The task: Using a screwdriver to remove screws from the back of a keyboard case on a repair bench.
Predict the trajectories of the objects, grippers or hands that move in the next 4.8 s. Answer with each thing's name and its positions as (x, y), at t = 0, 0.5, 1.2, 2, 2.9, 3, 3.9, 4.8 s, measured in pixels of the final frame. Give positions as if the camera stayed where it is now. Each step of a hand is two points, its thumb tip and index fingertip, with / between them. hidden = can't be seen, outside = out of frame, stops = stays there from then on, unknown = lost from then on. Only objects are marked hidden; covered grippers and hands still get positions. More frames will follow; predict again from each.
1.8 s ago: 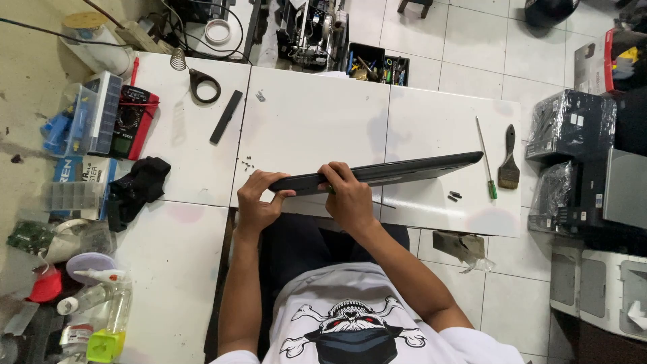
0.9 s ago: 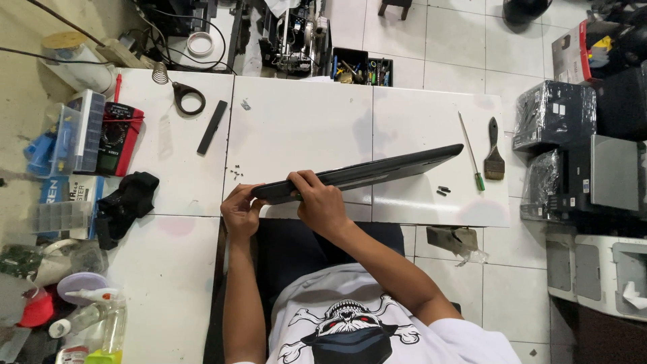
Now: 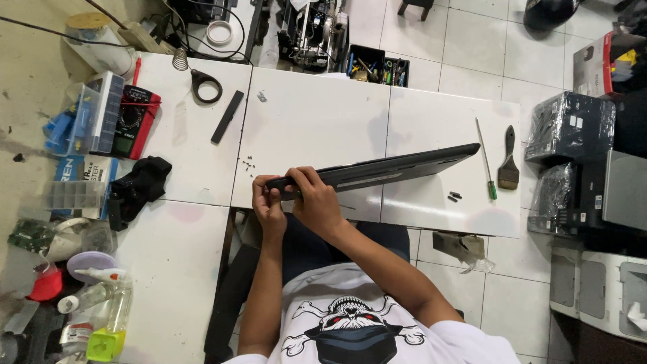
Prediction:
black keyboard: (372, 172) (373, 171) (382, 173) (383, 193) (382, 182) (384, 180) (387, 184) (371, 153)
green-handled screwdriver: (319, 198) (338, 196) (361, 195) (384, 220) hidden hidden hidden (369, 148)
left hand: (270, 190)/(275, 180) (270, 187)/(276, 177) (313, 190)/(309, 173) (307, 212)/(308, 208) (313, 243)/(325, 236) (312, 246)/(326, 236) (313, 249)/(321, 242) (295, 158)/(291, 163)
right hand: (299, 193)/(285, 176) (313, 185)/(302, 164) (336, 187)/(325, 172) (365, 208)/(356, 202) (382, 215)/(373, 213) (383, 213)/(373, 213) (393, 216)/(377, 216) (346, 148)/(340, 128)

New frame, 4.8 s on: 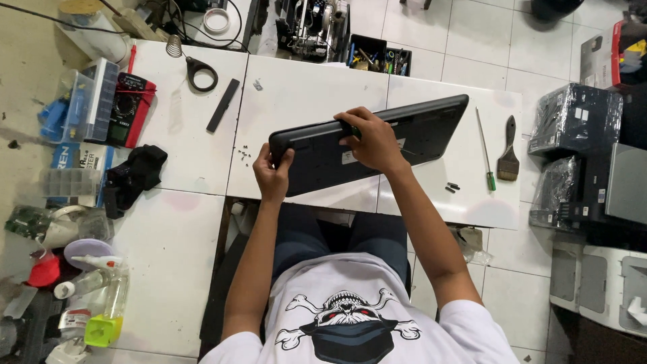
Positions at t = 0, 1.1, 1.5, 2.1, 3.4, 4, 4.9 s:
green-handled screwdriver: (366, 139) (355, 134) (362, 138) (369, 130) (368, 156) (364, 164) (316, 190)
left hand: (291, 149)/(287, 154) (294, 180)/(284, 165) (292, 177)/(294, 174) (328, 188)/(312, 188) (252, 169)/(243, 165) (291, 190)/(287, 187) (301, 199)/(296, 192)
right hand: (342, 139)/(337, 118) (329, 131)/(326, 117) (328, 129)/(328, 119) (336, 111)/(332, 108) (349, 134)/(351, 122) (381, 154)/(379, 147) (306, 191)/(303, 184)

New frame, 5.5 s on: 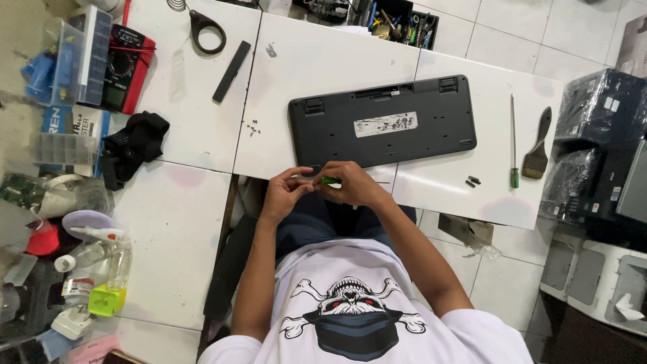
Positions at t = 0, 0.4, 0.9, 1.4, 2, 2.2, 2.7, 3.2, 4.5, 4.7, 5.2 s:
green-handled screwdriver: (329, 181) (327, 172) (324, 172) (332, 161) (336, 159) (336, 155) (339, 159) (340, 169) (329, 149) stops
left hand: (318, 187)/(313, 168) (304, 172)/(298, 166) (306, 172)/(299, 167) (304, 173)/(298, 167) (304, 173)/(298, 167) (304, 173)/(298, 167) (304, 172)/(298, 167) (304, 171)/(298, 167) (304, 174)/(309, 166) stops
right hand: (316, 186)/(311, 181) (313, 170)/(310, 163) (313, 172)/(310, 166) (312, 167)/(309, 165) (312, 168)/(311, 160) (311, 169)/(309, 160) (312, 166)/(311, 163) (313, 171)/(314, 166) (338, 145)/(333, 134) (333, 147)/(329, 137) (329, 147)/(326, 137)

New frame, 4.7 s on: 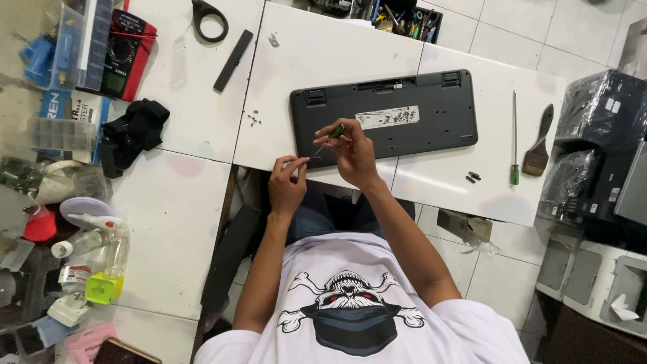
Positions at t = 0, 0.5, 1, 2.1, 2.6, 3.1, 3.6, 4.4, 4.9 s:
green-handled screwdriver: (327, 144) (325, 143) (323, 146) (320, 157) (318, 159) (316, 160) (320, 159) (357, 155) (425, 150)
left hand: (304, 165)/(309, 158) (305, 165)/(309, 158) (304, 165)/(309, 158) (320, 160)/(314, 153) (312, 163)/(307, 154) (307, 158)/(309, 153) (312, 163)/(314, 156) (253, 128)/(249, 123) (329, 155)/(328, 154)
right hand: (334, 139)/(330, 129) (330, 139)/(327, 129) (327, 141)/(325, 132) (307, 162)/(306, 157) (310, 160)/(307, 160) (310, 161)/(299, 161) (312, 159)/(312, 165) (363, 152)/(363, 144) (433, 148)/(436, 140)

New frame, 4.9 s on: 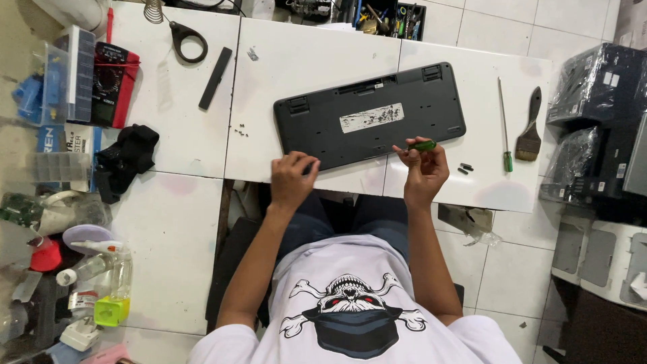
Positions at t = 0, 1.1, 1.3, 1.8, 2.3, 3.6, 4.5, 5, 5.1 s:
green-handled screwdriver: (406, 150) (395, 159) (397, 159) (396, 160) (397, 160) (379, 150) (366, 150) (355, 158) (355, 161)
left hand: (317, 162)/(315, 162) (342, 161)/(337, 155) (342, 161)/(336, 154) (342, 160)/(336, 158) (342, 158)/(339, 153) (342, 162)/(343, 157) (341, 162)/(342, 161) stops
right hand: (414, 148)/(416, 139) (410, 155)/(413, 146) (412, 156)/(414, 146) (412, 156)/(415, 147) (415, 157)/(417, 149) (384, 148)/(408, 131) (369, 146)/(385, 132) (343, 165)/(348, 155) (345, 168)/(347, 163)

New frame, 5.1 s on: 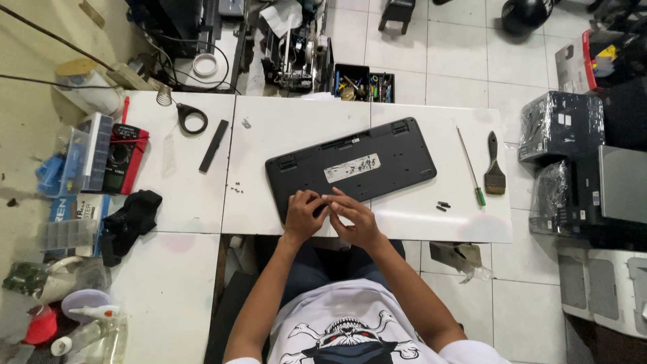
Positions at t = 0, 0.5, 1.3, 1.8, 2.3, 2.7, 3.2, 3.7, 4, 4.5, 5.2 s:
green-handled screwdriver: (333, 201) (331, 204) (336, 206) (327, 208) (329, 202) (332, 199) (332, 196) (339, 199) (352, 190) (388, 213) (367, 198)
left hand: (328, 206)/(324, 205) (329, 207)/(325, 205) (329, 213)/(329, 204) (324, 212)/(326, 205) (323, 213)/(329, 201) (327, 210)/(321, 180) (327, 211)/(321, 180) (329, 214)/(326, 193) (329, 211)/(327, 194) (324, 206)/(328, 198) (319, 188)/(320, 181)
right hand: (325, 210)/(324, 203) (327, 212)/(325, 209) (329, 210)/(332, 213) (326, 215)/(329, 219) (321, 205)/(328, 209) (328, 201)/(330, 204) (327, 199)/(332, 200) (336, 197)/(339, 203) (362, 176)/(369, 171) (345, 210)/(336, 202) (343, 182)/(327, 181)

